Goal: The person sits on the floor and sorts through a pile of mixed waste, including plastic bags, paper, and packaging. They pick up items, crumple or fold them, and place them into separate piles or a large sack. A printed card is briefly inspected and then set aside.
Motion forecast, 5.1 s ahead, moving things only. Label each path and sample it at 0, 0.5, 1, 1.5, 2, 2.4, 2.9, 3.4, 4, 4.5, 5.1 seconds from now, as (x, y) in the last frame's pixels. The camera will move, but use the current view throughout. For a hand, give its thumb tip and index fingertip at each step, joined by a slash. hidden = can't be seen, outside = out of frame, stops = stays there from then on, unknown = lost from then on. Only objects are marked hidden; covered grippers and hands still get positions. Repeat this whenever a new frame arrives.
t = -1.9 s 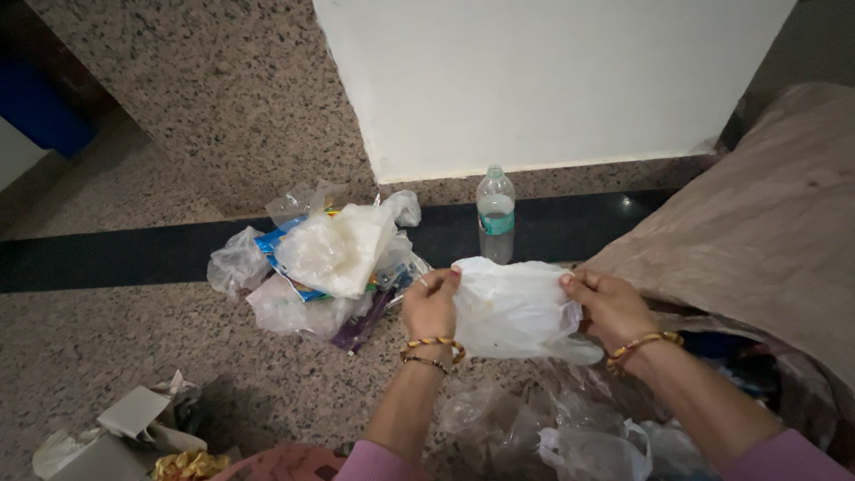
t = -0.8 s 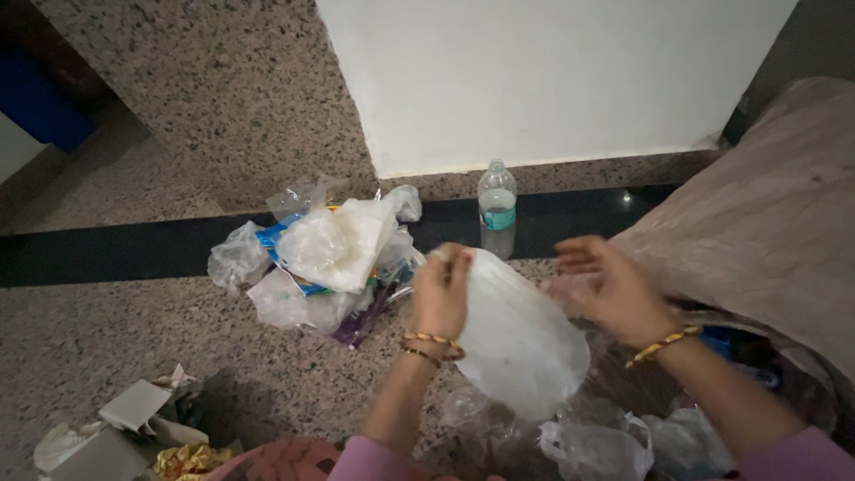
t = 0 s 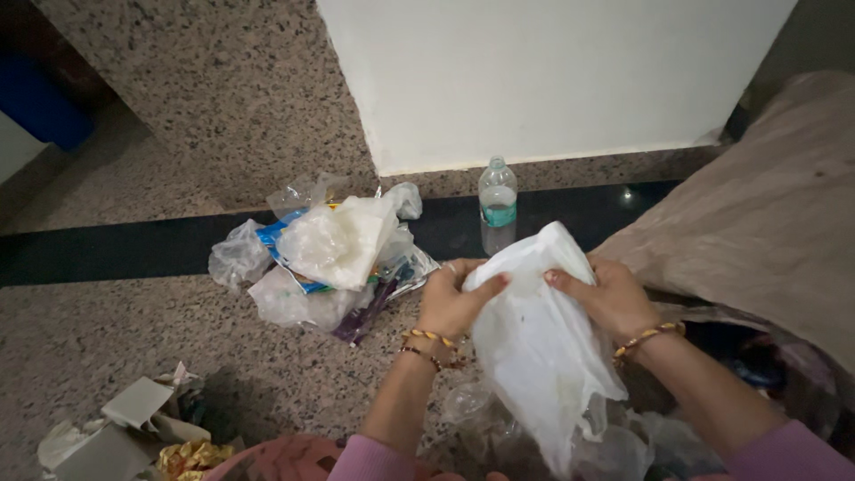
white plastic bag with orange stain: (541, 334) (480, 268) (447, 271) (540, 339) (539, 331) (546, 322) (544, 305) (560, 320) (495, 315) (502, 307) (545, 302)
left hand: (494, 270)/(485, 270) (398, 248)/(406, 261) (357, 245)/(372, 253) (467, 254)/(475, 255) (500, 280)/(503, 267) (447, 272)/(449, 273) (476, 295)/(471, 273) (532, 354)/(512, 309) (473, 285)/(493, 279) (483, 300)/(482, 275) (555, 316)/(556, 276)
right hand: (550, 277)/(555, 279) (545, 274)/(548, 295) (549, 314)/(561, 327) (543, 291)/(539, 279) (542, 293)/(556, 285) (578, 313)/(593, 288) (600, 296)/(591, 272) (570, 285)/(561, 275) (522, 363)/(497, 308) (530, 350)/(522, 337) (550, 301)/(565, 271)

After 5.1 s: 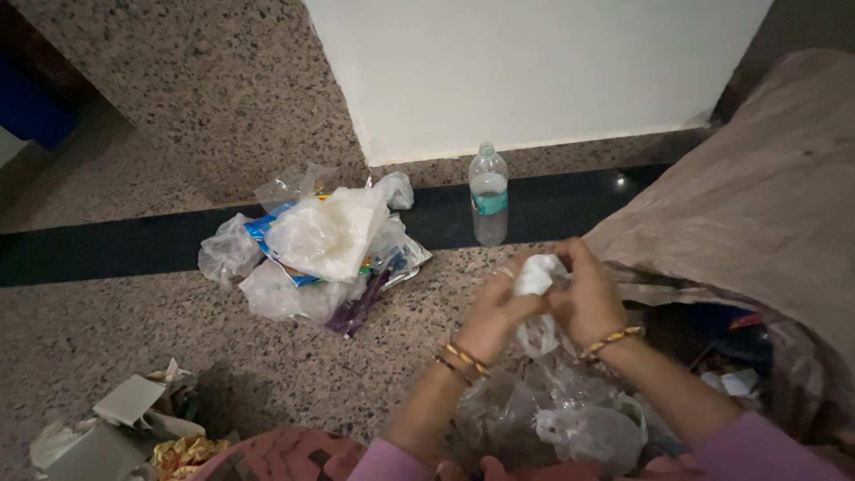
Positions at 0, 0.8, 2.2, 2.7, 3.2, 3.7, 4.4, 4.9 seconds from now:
white plastic bag with orange stain: (537, 287) (527, 281) (520, 269) (518, 271) (533, 254) (511, 274) (527, 283) (511, 312)
left hand: (547, 302)/(547, 262) (507, 306)/(522, 251) (521, 280)/(514, 267) (517, 283)/(510, 253) (501, 267)/(509, 249) (508, 285)/(509, 271) (506, 260)/(519, 270) (507, 311)/(506, 295)
right hand: (542, 286)/(557, 256) (550, 261)/(523, 257) (541, 276)/(535, 258) (526, 279)/(538, 260) (542, 260)/(548, 249) (519, 296)/(519, 266) (525, 278)/(538, 268) (527, 329)/(525, 303)

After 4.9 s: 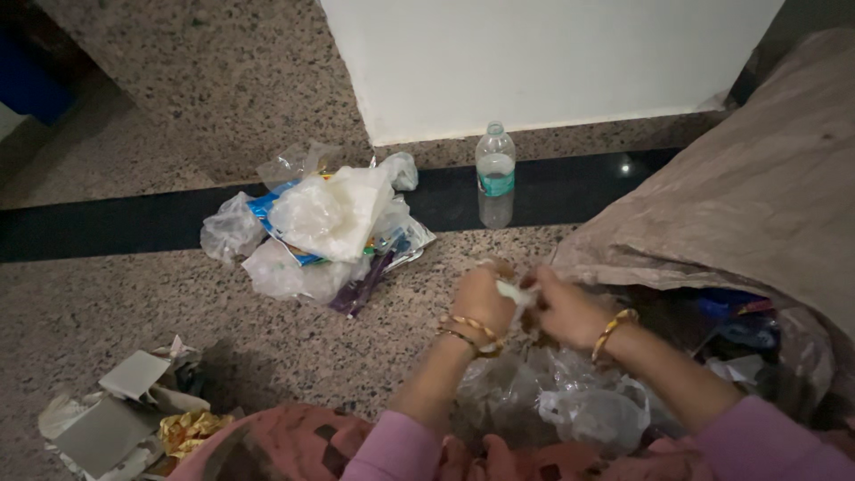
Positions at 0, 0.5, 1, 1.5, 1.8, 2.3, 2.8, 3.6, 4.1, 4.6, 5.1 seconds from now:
white plastic bag with orange stain: (514, 294) hidden hidden hidden hidden (470, 287) (464, 271) (473, 274) (480, 276) (461, 257) (440, 237)
small white plastic carry bag: (594, 414) (598, 424) (522, 313) (528, 285) (508, 275) (501, 261) (505, 259) (533, 272) (518, 254) (523, 264) (494, 251)
left hand: (511, 292)/(510, 276) (521, 313)/(511, 316) (515, 305)/(504, 311) (499, 275)/(485, 276) (449, 241)/(440, 242) (454, 235)/(464, 256) (451, 232)/(457, 230) (532, 262)/(511, 242) (471, 223)/(460, 234) (498, 226)/(485, 226) (458, 227)/(453, 222)
right hand: (530, 310)/(529, 285) (558, 414)/(562, 410) (538, 308)/(522, 294) (539, 294)/(556, 242) (552, 281)/(561, 247) (538, 254)/(541, 235) (550, 245)/(544, 236) (546, 234)/(539, 227) (559, 221)/(553, 232) (527, 250)/(535, 232) (524, 290)/(513, 273)

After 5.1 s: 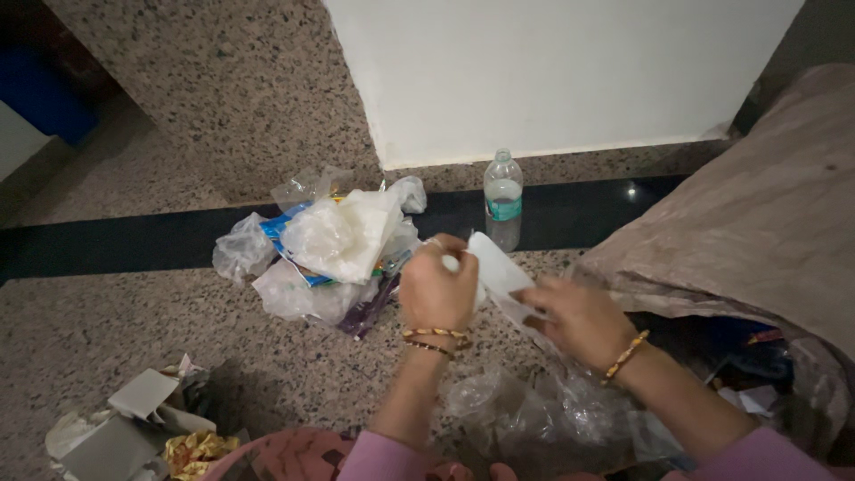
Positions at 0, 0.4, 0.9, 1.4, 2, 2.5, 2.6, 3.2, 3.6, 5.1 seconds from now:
white plastic bag with orange stain: (450, 263) (404, 254) (441, 268) (474, 281) hidden hidden hidden hidden hidden hidden
small white plastic carry bag: (505, 281) (474, 275) (525, 317) (522, 310) (549, 298) (543, 311) (542, 323) (549, 280) (513, 285) (546, 281)
left hand: (468, 254)/(462, 249) (419, 238)/(421, 229) (492, 240)/(477, 248) (505, 276)/(493, 270) (521, 335)/(507, 309) (475, 343)/(457, 319) (462, 293)/(448, 284) (522, 304)/(502, 288) (531, 291)/(508, 247) (542, 282)/(538, 258)
right hand: (532, 317)/(521, 300) (548, 328)/(543, 312) (532, 297)/(535, 290) (560, 269)/(555, 237) (582, 243)/(581, 239) (591, 237)/(595, 236) (579, 241)/(582, 238) (585, 240)/(591, 232) (532, 270)/(516, 260) (559, 275)/(531, 279)

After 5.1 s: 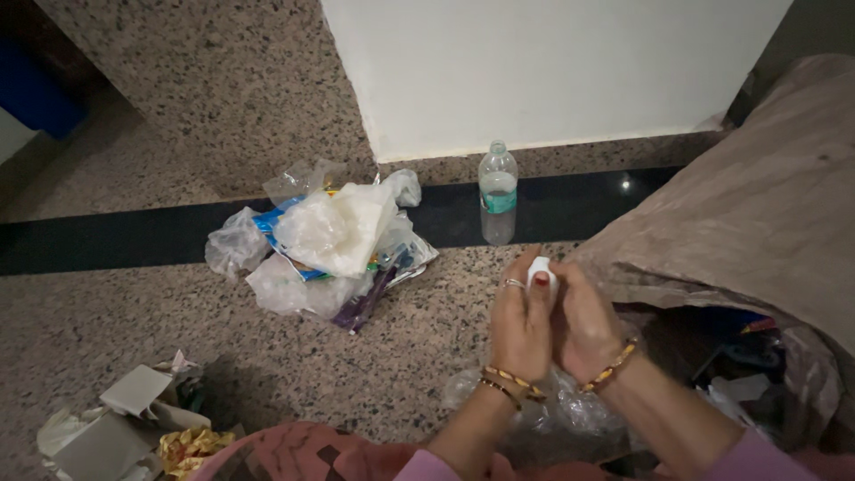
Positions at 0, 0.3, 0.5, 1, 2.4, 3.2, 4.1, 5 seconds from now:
small white plastic carry bag: (541, 274) (523, 292) (528, 298) (533, 308) (524, 275) (504, 263) (480, 239) (330, 189)
left hand: (537, 275)/(533, 251) (494, 266)/(524, 256) (498, 267)/(475, 242) (512, 264)/(518, 249) (543, 274)/(513, 237) (511, 249)/(524, 273) (470, 257)/(442, 229) (304, 208)/(295, 188)
right hand: (555, 267)/(526, 272) (531, 270)/(512, 265) (531, 277)/(523, 269) (532, 270)/(521, 257) (547, 264)/(535, 264) (517, 274)/(521, 243) (485, 249)/(493, 233) (343, 195)/(341, 181)

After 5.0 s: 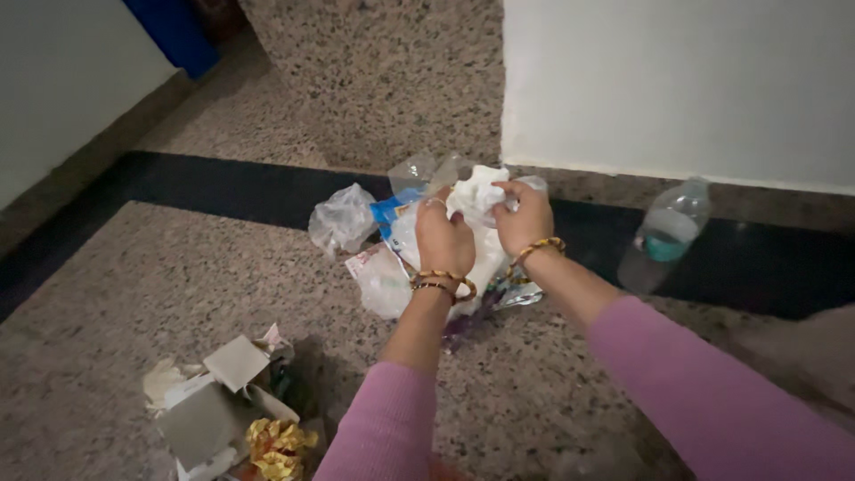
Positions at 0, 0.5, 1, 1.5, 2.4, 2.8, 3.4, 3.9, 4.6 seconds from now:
small white plastic carry bag: (477, 194) (454, 198) (468, 203) stops
clear crinkled plastic bag: outside outside outside outside outside outside outside (812, 452) (825, 454)
left hand: (454, 217)/(448, 191) (484, 251)/(460, 219) (503, 246)/(491, 218) (613, 327)/(601, 276) outside outside/(709, 457) (707, 378)/(698, 384) (732, 386)/(699, 371) (705, 411)/(682, 407)
right hand: (496, 207)/(497, 189) (468, 222)/(471, 209) (496, 253)/(496, 234) (594, 318)/(590, 273) outside (813, 469)/(818, 456) outside outside outside

